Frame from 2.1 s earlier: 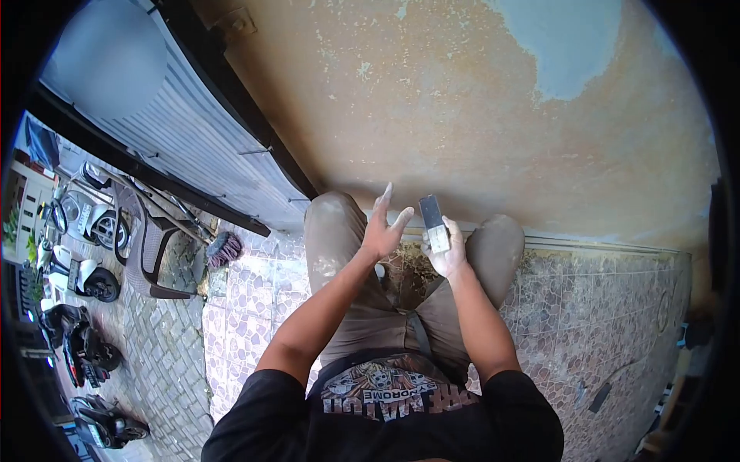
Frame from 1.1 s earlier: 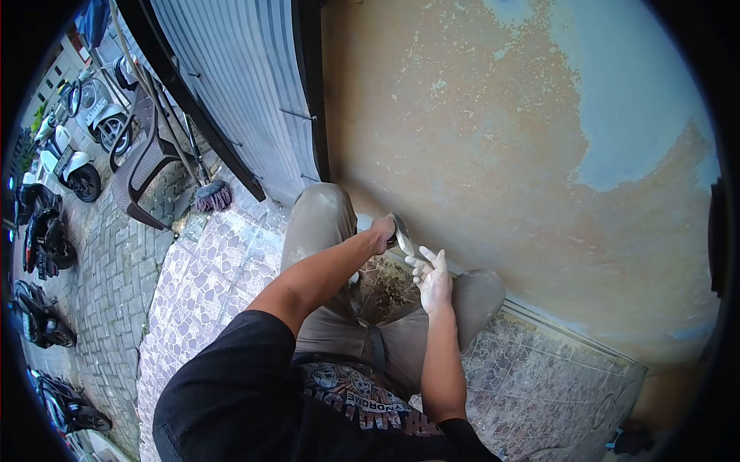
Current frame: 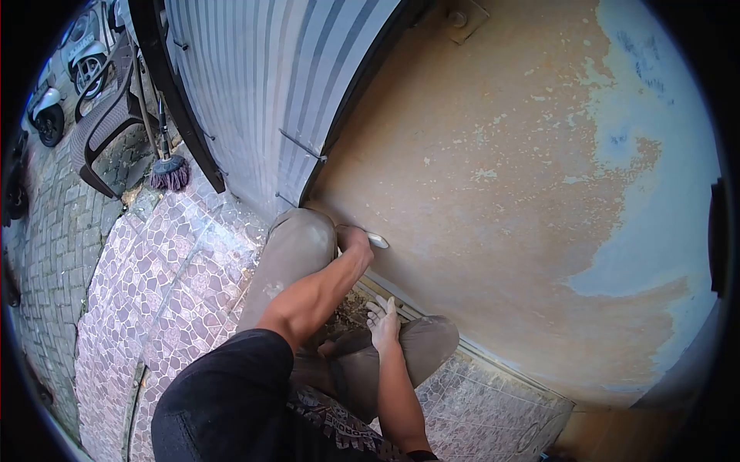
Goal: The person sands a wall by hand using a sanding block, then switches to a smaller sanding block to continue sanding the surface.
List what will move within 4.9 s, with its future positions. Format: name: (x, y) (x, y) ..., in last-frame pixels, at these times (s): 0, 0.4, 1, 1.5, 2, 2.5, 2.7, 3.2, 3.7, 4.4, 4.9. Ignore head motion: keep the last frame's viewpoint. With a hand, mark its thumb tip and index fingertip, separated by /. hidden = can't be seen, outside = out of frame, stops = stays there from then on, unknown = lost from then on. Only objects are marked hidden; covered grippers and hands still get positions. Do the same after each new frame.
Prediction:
sanding block wrapped in dark sandpaper: (368, 237) (366, 228) (368, 219) (379, 182) (356, 189) (377, 192) (427, 164) (422, 144) (434, 129) (367, 169) (360, 186)
left hand: (351, 227)/(355, 226) (349, 217)/(349, 216) (343, 204)/(336, 199) (389, 183)/(360, 150) (352, 174)/(330, 159) (364, 164)/(351, 160) (445, 167)/(413, 121) (441, 145)/(400, 103) (452, 130)/(410, 82) (378, 165)/(342, 140) (372, 176)/(335, 155)

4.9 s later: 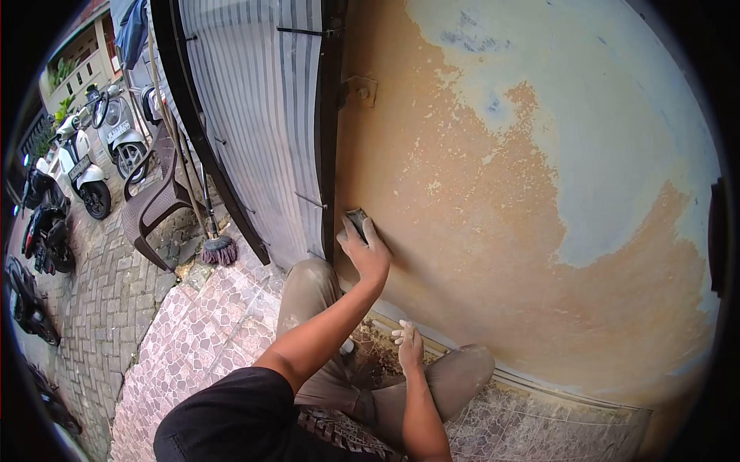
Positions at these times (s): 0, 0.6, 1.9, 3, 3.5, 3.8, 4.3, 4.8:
sanding block wrapped in dark sandpaper: (361, 228) (366, 219) (407, 147) (420, 173) (430, 141) (399, 241) (383, 210) (389, 203)
left hand: (367, 218)/(339, 208) (376, 219)/(348, 199) (422, 148)/(392, 114) (431, 175)/(414, 141) (446, 148)/(427, 109) (408, 249)/(408, 222) (395, 213)/(379, 184) (397, 209)/(384, 179)

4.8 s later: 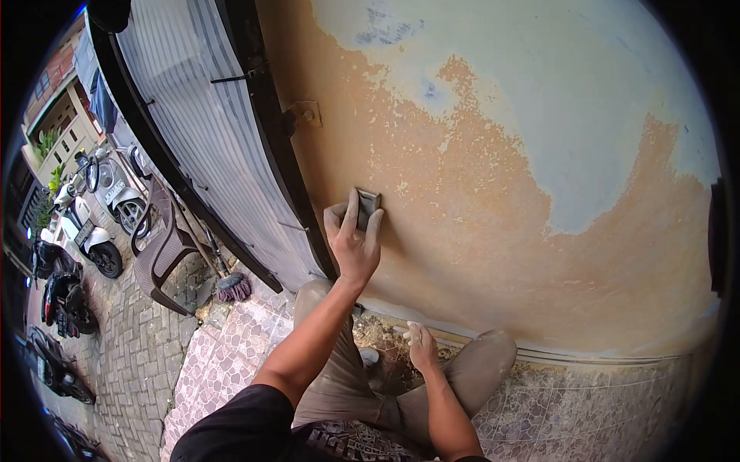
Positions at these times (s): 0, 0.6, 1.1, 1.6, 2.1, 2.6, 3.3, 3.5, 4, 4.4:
sanding block wrapped in dark sandpaper: (365, 213) (371, 152) (383, 132) (392, 157) (410, 165) (401, 282) (510, 258) (566, 227) (522, 217) (457, 234)
left hand: (376, 217)/(354, 191) (390, 150)/(358, 117) (405, 133)/(371, 100) (411, 159)/(383, 125) (425, 183)/(417, 149) (407, 292)/(400, 267) (396, 230)/(385, 183) (393, 230)/(384, 192) (389, 246)/(373, 220) (392, 247)/(376, 224)
right hand: (414, 325)/(410, 328) (413, 326)/(409, 327) (413, 326)/(410, 326) (412, 326)/(411, 327) (413, 326)/(411, 324) (448, 307)/(438, 299) (513, 282)/(511, 250) (549, 228)/(585, 217) (508, 218)/(541, 211) (457, 240)/(466, 224)

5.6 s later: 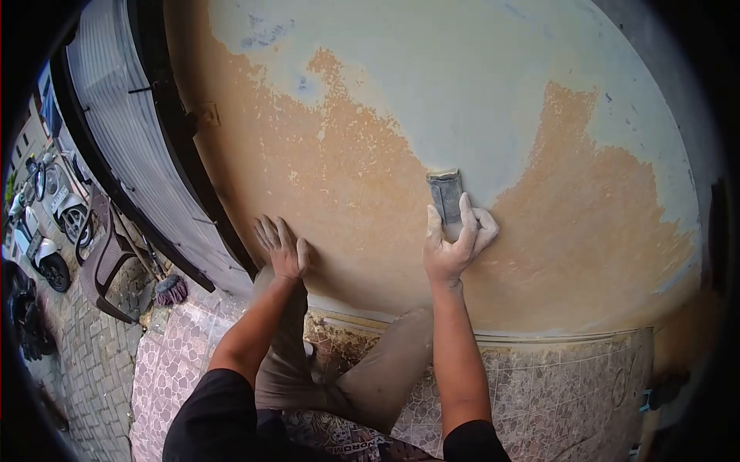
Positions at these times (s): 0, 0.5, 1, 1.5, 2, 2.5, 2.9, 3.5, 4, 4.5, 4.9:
sanding block wrapped in dark sandpaper: (447, 204) (408, 219) (485, 184) (489, 189) (422, 199) (350, 220) (368, 226) (362, 226) (432, 191) (445, 205) (440, 179)
left hand: (301, 239)/(276, 217) (306, 241)/(281, 216) (310, 234)/(292, 210) (309, 235)/(292, 214) (308, 235)/(291, 214) stops
right hand: (434, 207)/(467, 196) (398, 222)/(421, 208) (449, 182)/(484, 177) (464, 186)/(496, 190) (403, 196)/(436, 187) (364, 221)/(379, 208) (365, 228)/(377, 215) (366, 232)/(368, 217) (420, 194)/(447, 181) (422, 202)/(458, 202) (390, 186)/(423, 176)

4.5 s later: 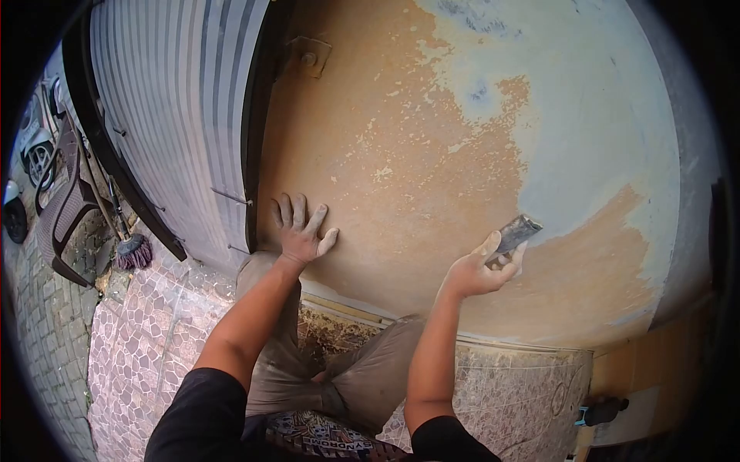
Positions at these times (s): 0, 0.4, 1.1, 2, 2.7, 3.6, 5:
sanding block wrapped in dark sandpaper: (511, 239) (526, 223) (422, 226) (490, 225) (388, 227) (408, 221) (513, 238)
right hand: (494, 232)/(519, 238) (479, 213)/(507, 211) (418, 236)/(437, 221) (472, 223)/(507, 221) (401, 228)/(421, 213) (408, 231)/(421, 216) (476, 224)/(512, 231)

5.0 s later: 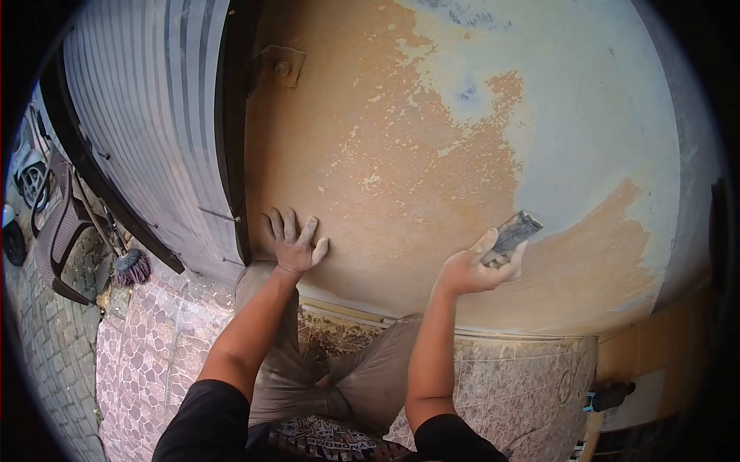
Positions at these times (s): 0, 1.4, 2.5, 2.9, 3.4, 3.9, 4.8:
sanding block wrapped in dark sandpaper: (511, 238) (379, 252) (482, 236) (494, 243) (474, 235) (381, 250) (384, 258)
right hand: (472, 225)/(509, 231) (390, 251)/(409, 244) (460, 232)/(495, 237) (469, 233)/(501, 240) (451, 232)/(482, 231) (399, 253)/(420, 246) (391, 264)/(407, 250)

